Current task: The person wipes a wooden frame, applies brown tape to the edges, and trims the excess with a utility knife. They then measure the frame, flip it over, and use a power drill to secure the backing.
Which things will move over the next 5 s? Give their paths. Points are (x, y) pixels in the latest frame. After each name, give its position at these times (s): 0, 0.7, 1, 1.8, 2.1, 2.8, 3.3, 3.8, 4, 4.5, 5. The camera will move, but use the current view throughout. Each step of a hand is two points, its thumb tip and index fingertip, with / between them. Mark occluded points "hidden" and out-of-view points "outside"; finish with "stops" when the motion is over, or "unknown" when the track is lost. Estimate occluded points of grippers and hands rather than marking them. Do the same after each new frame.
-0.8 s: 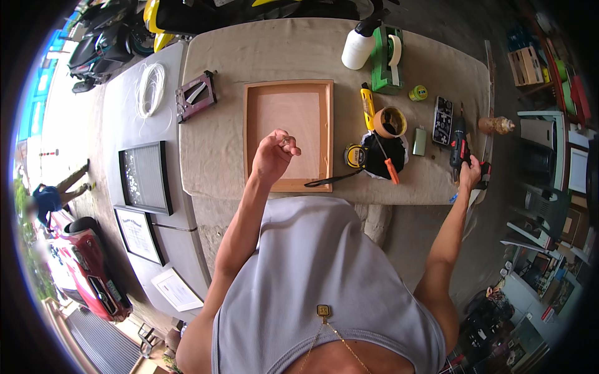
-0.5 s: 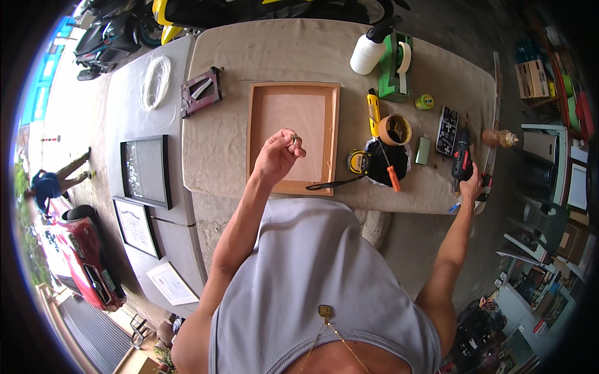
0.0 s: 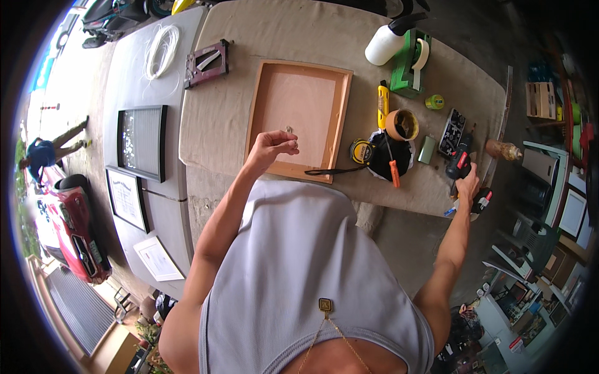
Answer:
black and red cordless drill: (461, 167) (468, 208) (426, 206) (362, 216) (348, 217) (343, 218) (343, 220) (342, 221) (335, 225) (343, 221) (341, 220)
small metal hanger with screw: (294, 139) hidden hidden (302, 172) stops
left hand: (293, 142)/(296, 139) (288, 173)/(291, 169) (296, 178)/(299, 174) (297, 174)/(298, 161) stops
right hand: (458, 175)/(471, 163) (449, 208)/(474, 187) (406, 213)/(416, 194) (360, 229)/(370, 198) (352, 233)/(353, 203) (350, 233)/(346, 205) (349, 236)/(346, 206) (348, 236)/(345, 207) (344, 234)/(338, 207) (349, 235)/(347, 206) (346, 235)/(345, 205)

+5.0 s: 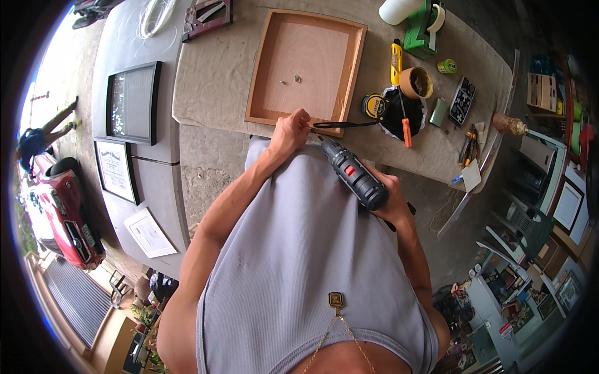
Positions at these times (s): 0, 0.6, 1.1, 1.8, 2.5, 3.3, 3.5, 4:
black and red cordless drill: (356, 176) (356, 173) (359, 160) (348, 155) (335, 151) (331, 166) (330, 165) (374, 166)
left hand: (306, 128)/(305, 119) (307, 129)/(307, 122) (306, 132)/(313, 125) (308, 137)/(313, 128) (309, 137)/(314, 130) (309, 138)/(316, 128) (310, 136)/(317, 126) (307, 134)/(314, 123)
right hand: (360, 193)/(361, 158) (363, 191)/(359, 157) (358, 181)/(358, 156) (353, 176)/(352, 146) (343, 168)/(339, 139) (337, 176)/(335, 150) (337, 178)/(336, 151) (379, 183)/(380, 142)

